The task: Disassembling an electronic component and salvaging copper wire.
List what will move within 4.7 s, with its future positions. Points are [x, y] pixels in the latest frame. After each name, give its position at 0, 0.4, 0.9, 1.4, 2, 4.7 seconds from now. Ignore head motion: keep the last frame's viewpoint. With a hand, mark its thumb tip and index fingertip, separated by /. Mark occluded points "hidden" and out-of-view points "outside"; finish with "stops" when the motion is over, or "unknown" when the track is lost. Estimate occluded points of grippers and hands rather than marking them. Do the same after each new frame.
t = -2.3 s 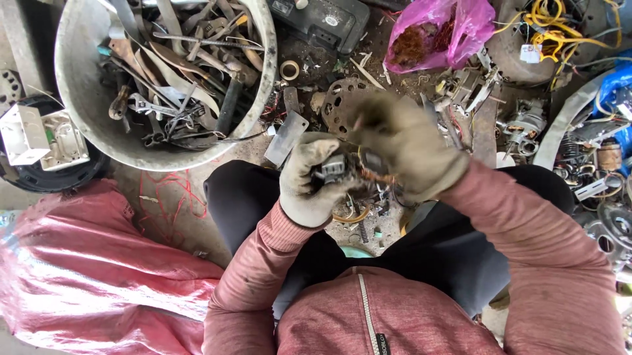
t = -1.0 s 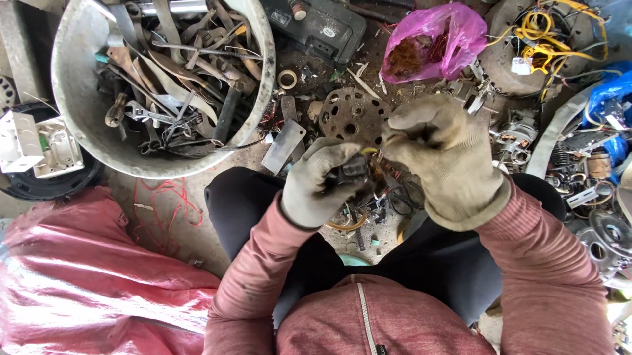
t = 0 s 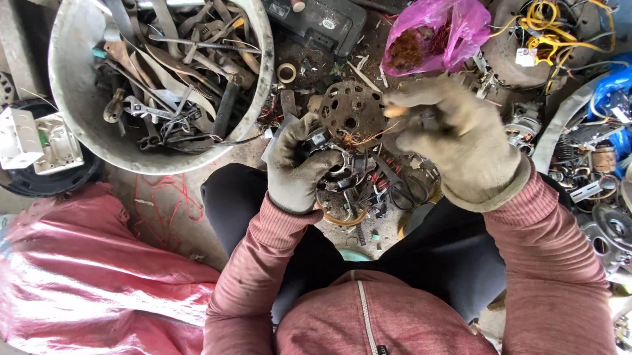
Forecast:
small motor component with grey connector: [331, 158] [335, 151] [353, 167] [338, 152] [356, 186] [269, 136]
bunch of copper wire strands: [370, 136] [357, 138] [375, 148] [375, 152] [377, 174] hidden
left hand: [338, 157]/[322, 127] [343, 158]/[327, 129] [356, 173]/[353, 139] [343, 147]/[320, 133] [358, 199]/[359, 160] [271, 225]/[280, 198]
right hand: [400, 138]/[404, 106] [366, 154]/[374, 126] [370, 133]/[383, 122] [392, 160]/[398, 155] [396, 130]/[395, 139] [421, 173]/[417, 156]

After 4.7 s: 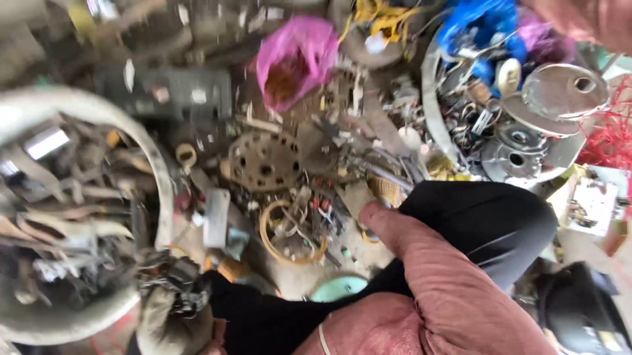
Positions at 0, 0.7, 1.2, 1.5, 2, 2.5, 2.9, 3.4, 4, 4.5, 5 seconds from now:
small motor component with grey connector: [173, 281] [146, 318] [156, 292] [151, 296] [159, 306] [157, 269] [153, 271] [159, 270] [169, 263] [121, 272] [185, 256]
large black-handled scissors: hidden [330, 217] [324, 271] [309, 263] [309, 265] [281, 263] [291, 248] [283, 248] [315, 251] [294, 186] [286, 165]
bunch of copper wire strands: hidden [144, 295] [155, 249] [156, 241] [135, 232] [115, 222] [142, 223] [139, 233] [171, 235] [116, 250] [195, 224]
left hand: outside/[211, 327] [162, 329]/[127, 306] [181, 291]/[132, 285] [182, 290]/[136, 289] [180, 294]/[144, 305] [189, 273]/[141, 264] [187, 275]/[135, 266] [195, 269]/[154, 264] [191, 264]/[152, 255] [139, 285]/[104, 282] [202, 259]/[164, 247]
right hand: [350, 199]/[338, 187] [322, 224]/[331, 216] [333, 330]/[297, 335] [312, 309]/[289, 310] [305, 311]/[289, 317] [270, 328]/[248, 305] [287, 300]/[267, 293] [255, 316]/[237, 276] [299, 321]/[268, 294] [295, 213]/[290, 187] [212, 242]/[191, 205]

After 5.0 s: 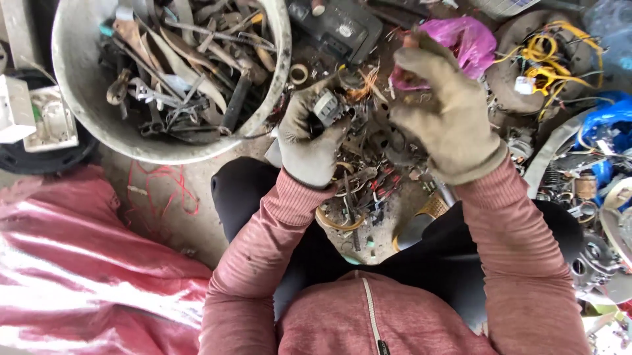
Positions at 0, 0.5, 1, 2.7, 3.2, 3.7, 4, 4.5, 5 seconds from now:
small motor component with grey connector: [338, 106] [334, 126] [363, 107] [280, 114] [279, 121] [278, 127] [333, 129] [357, 120] [374, 118]
bunch of copper wire strands: [370, 85] [392, 87] [418, 89] [476, 32] [434, 18] hidden hidden hidden hidden
left hand: [347, 120]/[331, 85] [355, 123]/[347, 87] [367, 122]/[364, 99] [274, 131]/[257, 94] unknown
right hand: [386, 108]/[396, 61] [390, 97]/[394, 76] [411, 98]/[426, 93] [486, 47]/[470, 33] [433, 25]/[450, 12] outside [426, 97]/[406, 36] [381, 139]/[401, 96] [397, 120]/[407, 110]

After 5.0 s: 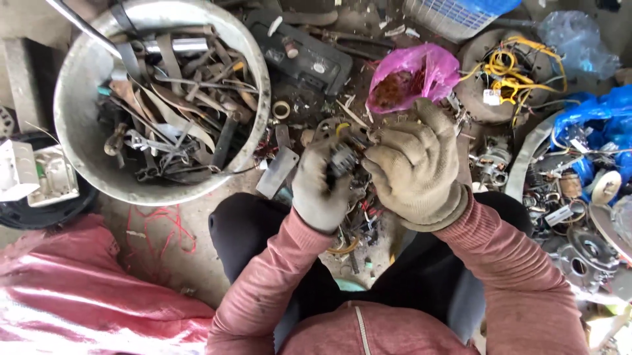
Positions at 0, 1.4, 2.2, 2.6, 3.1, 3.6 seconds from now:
small motor component with grey connector: [346, 156] [322, 154] [322, 164] [351, 194] [340, 170] [325, 186]
left hand: [339, 171]/[336, 143] [330, 165]/[320, 140] [328, 175]/[320, 153] [347, 196]/[345, 179] [341, 184]/[335, 162] [328, 198]/[332, 176]
right hand: [366, 157]/[373, 149] [352, 165]/[356, 133] [363, 155]/[368, 149] [405, 114]/[409, 101] [374, 176]/[361, 142] [353, 175]/[350, 163]

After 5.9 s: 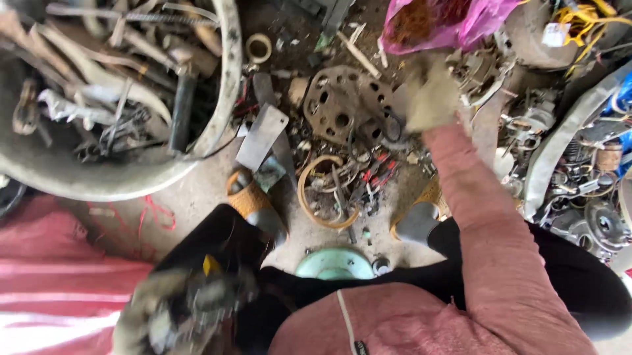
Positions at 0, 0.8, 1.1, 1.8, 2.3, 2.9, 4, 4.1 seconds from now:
small motor component with grey connector: hidden [236, 314] [259, 299] [270, 318] [267, 314] [307, 320] [251, 354] outside
large black-handled scissors: [380, 118] [384, 197] [475, 348] outside outside [362, 336] outside outside
right hand: [406, 75]/[413, 66] [381, 207]/[375, 184] outside/[430, 352] outside outside [342, 344]/[353, 328] outside outside

